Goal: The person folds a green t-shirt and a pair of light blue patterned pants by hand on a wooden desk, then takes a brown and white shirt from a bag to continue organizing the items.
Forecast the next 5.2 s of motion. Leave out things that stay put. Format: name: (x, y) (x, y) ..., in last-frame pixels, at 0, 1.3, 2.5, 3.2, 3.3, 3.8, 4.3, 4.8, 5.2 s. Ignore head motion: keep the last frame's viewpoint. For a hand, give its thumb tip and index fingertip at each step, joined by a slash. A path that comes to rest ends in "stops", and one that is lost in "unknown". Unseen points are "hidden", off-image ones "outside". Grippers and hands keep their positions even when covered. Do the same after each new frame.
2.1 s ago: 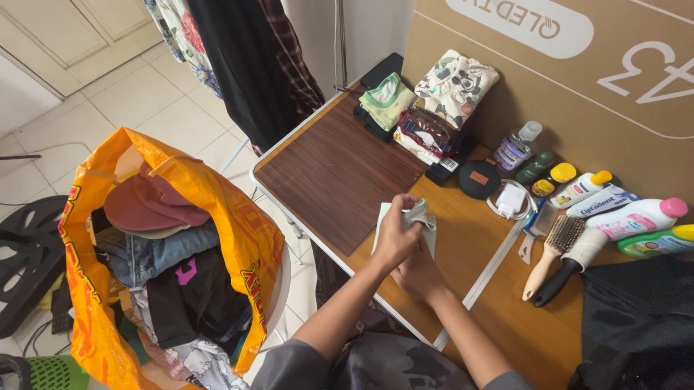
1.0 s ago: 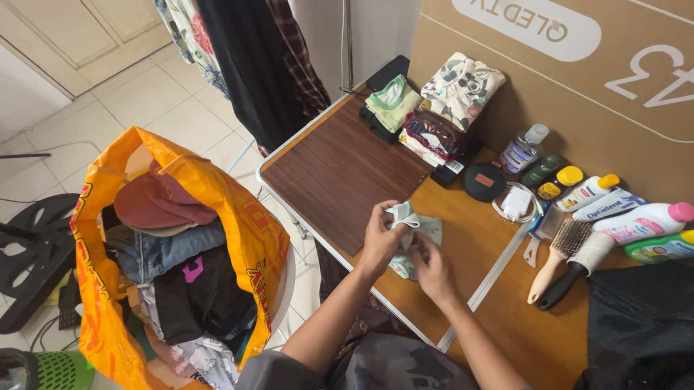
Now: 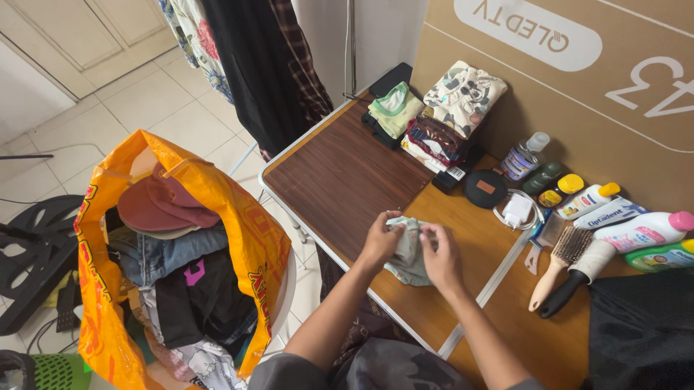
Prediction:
light blue patterned pants: (410, 249) (400, 233) (434, 248) (429, 246) (425, 248) (411, 243) stops
left hand: (403, 224)/(401, 214) (374, 206)/(376, 200) (420, 236)/(414, 222) (421, 238)/(418, 230) (413, 230)/(414, 227) (404, 234)/(396, 214) (401, 235)/(404, 217) stops
right hand: (423, 237)/(426, 229) (395, 255)/(398, 245) (463, 248)/(467, 240) (446, 250)/(453, 240) (437, 250)/(444, 239) (410, 255)/(417, 232) (404, 261)/(410, 235) stops

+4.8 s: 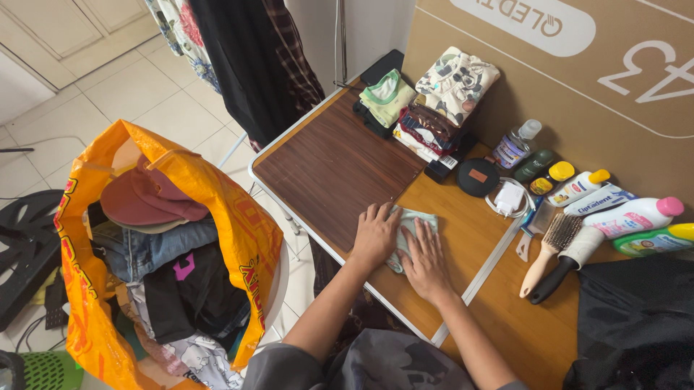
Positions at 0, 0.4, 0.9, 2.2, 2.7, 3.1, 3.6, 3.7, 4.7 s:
light blue patterned pants: (404, 234) (404, 234) (404, 234) (404, 233) (404, 234) (407, 239) (409, 240) (408, 240) (386, 220)
left hand: (397, 227)/(399, 208) (397, 227)/(399, 209) (397, 227)/(400, 209) (397, 226)/(398, 212) (396, 226)/(398, 212) (396, 225)/(385, 215) (399, 223)/(384, 210) (398, 224)/(385, 211) (368, 201)/(373, 197)
right hand: (400, 252)/(406, 226) (400, 252)/(406, 227) (399, 251)/(405, 226) (399, 251)/(405, 227) (399, 252)/(405, 227) (426, 241)/(428, 224) (421, 246)/(431, 223) stops

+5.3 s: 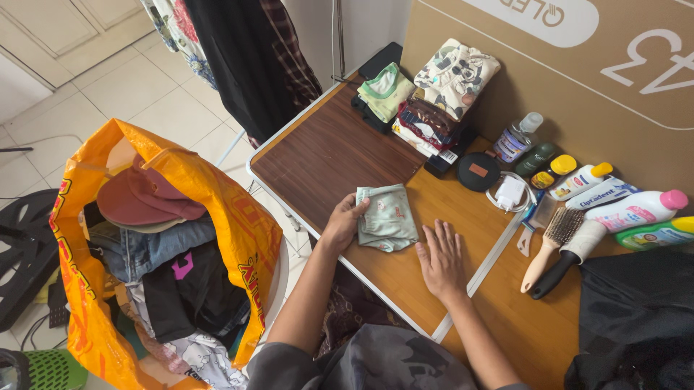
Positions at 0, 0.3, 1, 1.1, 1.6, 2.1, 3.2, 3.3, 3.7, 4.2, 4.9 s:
light blue patterned pants: (386, 218) (386, 216) (386, 219) (389, 221) (398, 210) (383, 187) (344, 136) (351, 119) (400, 74) (405, 82) (404, 76)
left hand: (366, 198)/(372, 195) (366, 197)/(373, 194) (374, 206)/(376, 193) (375, 209)/(379, 194) (380, 196)/(381, 181) (365, 188)/(360, 174) (331, 137)/(324, 125) (339, 119)/(331, 109) (391, 73)/(384, 66) (399, 82)/(380, 75) (410, 100)/(410, 79)
right hand: (419, 245)/(427, 225) (418, 244)/(428, 225) (418, 245)/(429, 225) (417, 242)/(432, 220) (410, 208)/(407, 196) (405, 183)/(406, 168) (399, 183)/(398, 172) (394, 185)/(396, 173) (397, 190)/(398, 177) stops

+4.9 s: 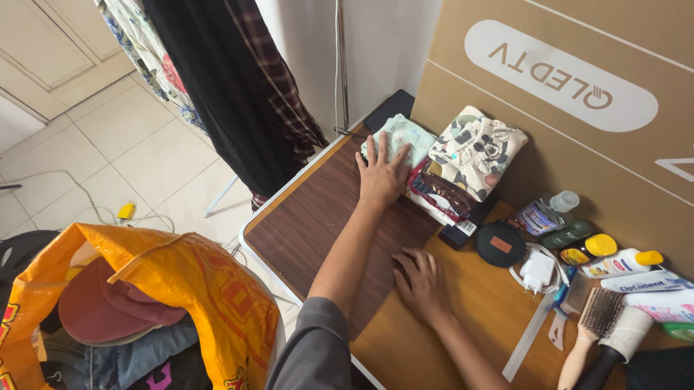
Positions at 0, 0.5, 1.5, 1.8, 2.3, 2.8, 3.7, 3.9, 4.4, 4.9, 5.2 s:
left hand: (409, 167)/(408, 145) (406, 186)/(402, 142) (393, 268)/(389, 238) (410, 278)/(415, 264) (602, 379)/(629, 376) outside outside outside outside outside (626, 314)/(635, 304)
right hand: (396, 273)/(397, 256) (396, 274)/(397, 255) (401, 289)/(402, 268) (457, 364)/(451, 348) outside outside outside outside outside outside outside

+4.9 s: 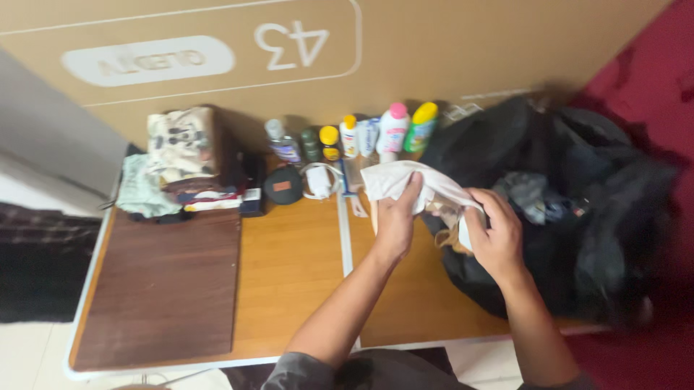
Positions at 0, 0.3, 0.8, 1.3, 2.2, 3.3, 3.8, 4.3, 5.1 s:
brown and white shirt: (430, 198) (280, 234) (184, 314) (178, 337) (214, 359) (203, 380) (216, 343) (213, 362) (235, 350)
left hand: (419, 178)/(428, 176) (277, 189)/(284, 178) (149, 298)/(143, 286) (257, 301)/(222, 277) (240, 298)/(231, 301) (234, 290)/(243, 277) (228, 283)/(236, 263) (249, 290)/(248, 278) (231, 293)/(225, 285)
right hand: (470, 206)/(470, 191) (353, 238)/(359, 198) (266, 236)/(256, 229) (263, 275)/(245, 246) (270, 263)/(273, 252) (272, 281)/(263, 263) (277, 294)/(277, 278) (286, 278)/(283, 276) (303, 251)/(289, 225)

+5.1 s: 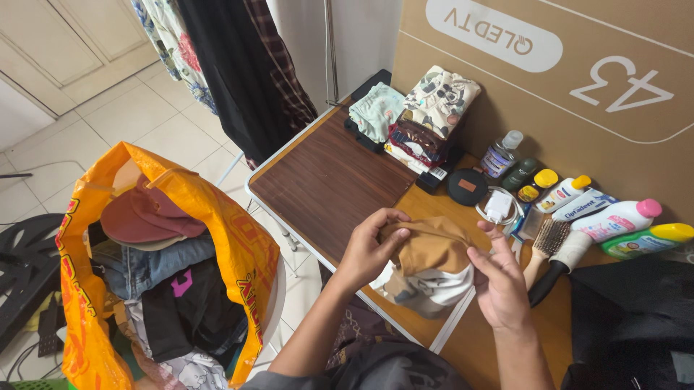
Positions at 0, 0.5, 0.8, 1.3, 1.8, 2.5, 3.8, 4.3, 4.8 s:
brown and white shirt: (429, 269) (428, 274) (418, 277) (427, 275) (464, 273) (482, 270) (499, 260) stops
left hand: (408, 231)/(406, 222) (417, 248)/(414, 243) (394, 219)/(393, 227) (433, 261)/(426, 221) (439, 261)/(440, 258) (439, 293)/(446, 268) (387, 244)/(389, 233) (395, 261)/(394, 247) (375, 251)/(398, 236)
right hand: (475, 252)/(478, 224) (472, 260)/(488, 216) (456, 255)/(458, 230) (446, 256)/(445, 251) (500, 248)/(503, 228) (538, 249)/(535, 233) (611, 249)/(600, 232) (604, 246)/(590, 233) (600, 247)/(589, 232)

